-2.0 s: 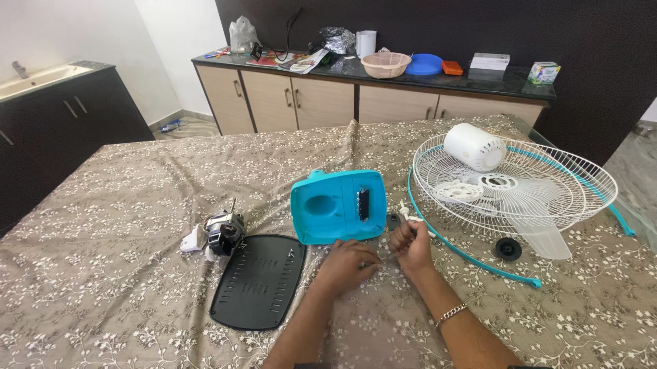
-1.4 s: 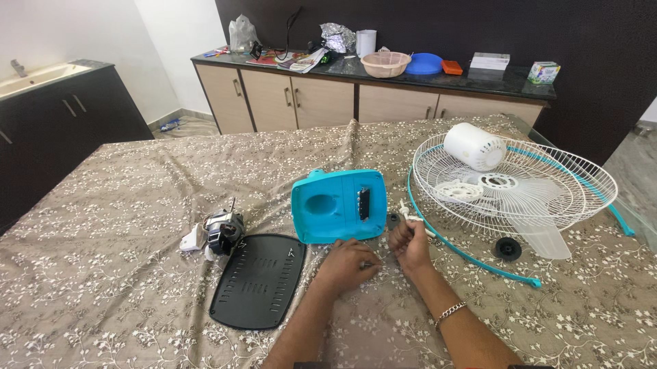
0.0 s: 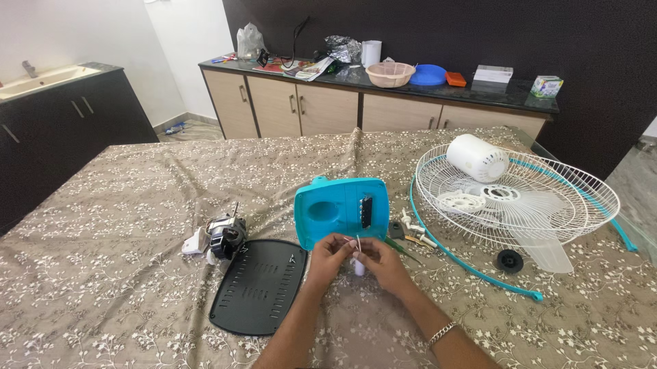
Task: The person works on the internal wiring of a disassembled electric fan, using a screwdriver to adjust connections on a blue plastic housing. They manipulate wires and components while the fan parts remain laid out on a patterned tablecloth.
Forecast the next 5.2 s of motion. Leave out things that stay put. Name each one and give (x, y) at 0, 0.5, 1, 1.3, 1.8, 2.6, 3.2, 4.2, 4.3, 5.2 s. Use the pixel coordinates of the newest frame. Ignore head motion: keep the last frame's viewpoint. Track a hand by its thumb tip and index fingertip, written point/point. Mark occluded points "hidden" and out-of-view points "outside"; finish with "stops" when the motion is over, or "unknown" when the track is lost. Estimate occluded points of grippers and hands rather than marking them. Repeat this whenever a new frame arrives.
small white cylindrical capacitor with wire leads: (358, 265) (381, 252) (381, 252) (383, 254) (393, 264) (393, 258) (390, 256) (388, 256) (391, 271) (386, 260)
left hand: (352, 244)/(351, 243) (358, 247)/(362, 245) (356, 246)/(360, 254) (363, 252)/(363, 256) (359, 254)/(359, 249) (355, 246)/(359, 251) (357, 251)/(359, 251) (358, 250)/(358, 252) (358, 248)/(357, 246) (359, 251)/(358, 256)
right hand: (356, 255)/(355, 244) (363, 250)/(364, 249) (374, 256)/(374, 247) (373, 257)/(373, 248) (373, 253)/(369, 260) (375, 259)/(375, 251) (373, 254)/(373, 253) (369, 255)/(372, 252) (371, 250)/(368, 253) (368, 258)/(370, 252)

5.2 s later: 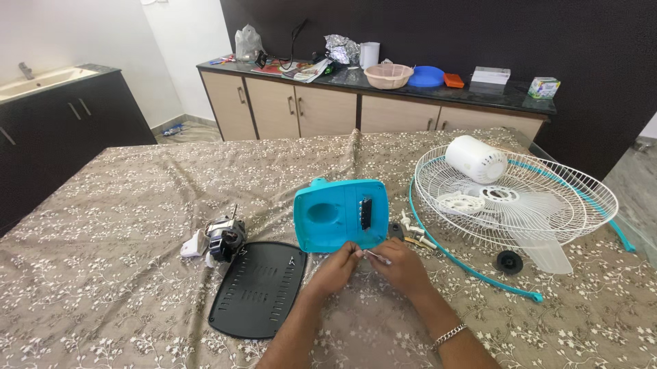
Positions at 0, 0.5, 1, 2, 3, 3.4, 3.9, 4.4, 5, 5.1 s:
small white cylindrical capacitor with wire leads: (387, 261) (390, 256) (388, 261) (387, 260) (386, 260) (386, 262) (394, 274) (387, 262) (391, 253) (391, 253)

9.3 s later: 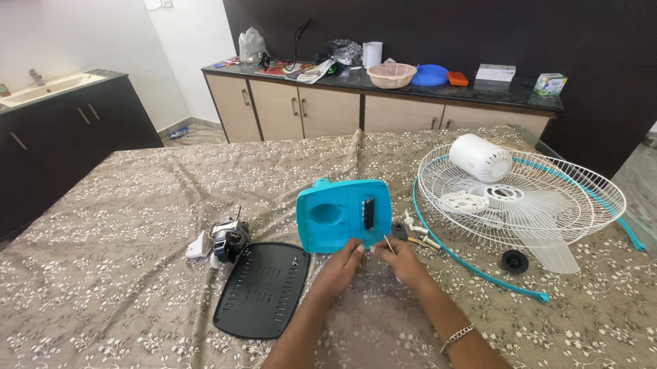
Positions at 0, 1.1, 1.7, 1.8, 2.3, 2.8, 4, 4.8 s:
small white cylindrical capacitor with wire leads: (395, 261) (393, 268) (381, 248) (379, 247) (390, 254) (390, 272) (388, 258) (386, 260)

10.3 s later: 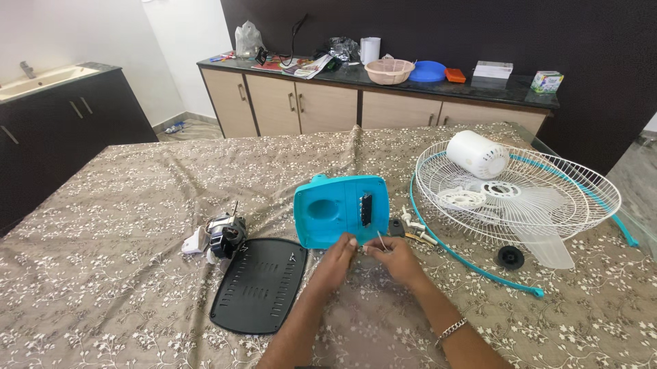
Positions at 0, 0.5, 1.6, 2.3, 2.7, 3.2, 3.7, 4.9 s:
small white cylindrical capacitor with wire leads: (387, 251) (385, 256) (387, 255) (384, 254) (383, 255) (391, 252) (396, 240) (388, 248)
left hand: (353, 240)/(355, 250) (358, 248)/(357, 252) (357, 247)/(357, 248) (353, 243)/(357, 250) (356, 246)/(356, 252) (350, 242)/(348, 243) (306, 229)/(300, 235) (292, 259)/(289, 254)
right hand: (368, 251)/(367, 249) (369, 256)/(371, 249) (368, 254)/(369, 248) (368, 254)/(367, 247) (367, 254)/(368, 248) (372, 248)/(374, 251) (386, 245)/(397, 238) (376, 250)/(384, 244)

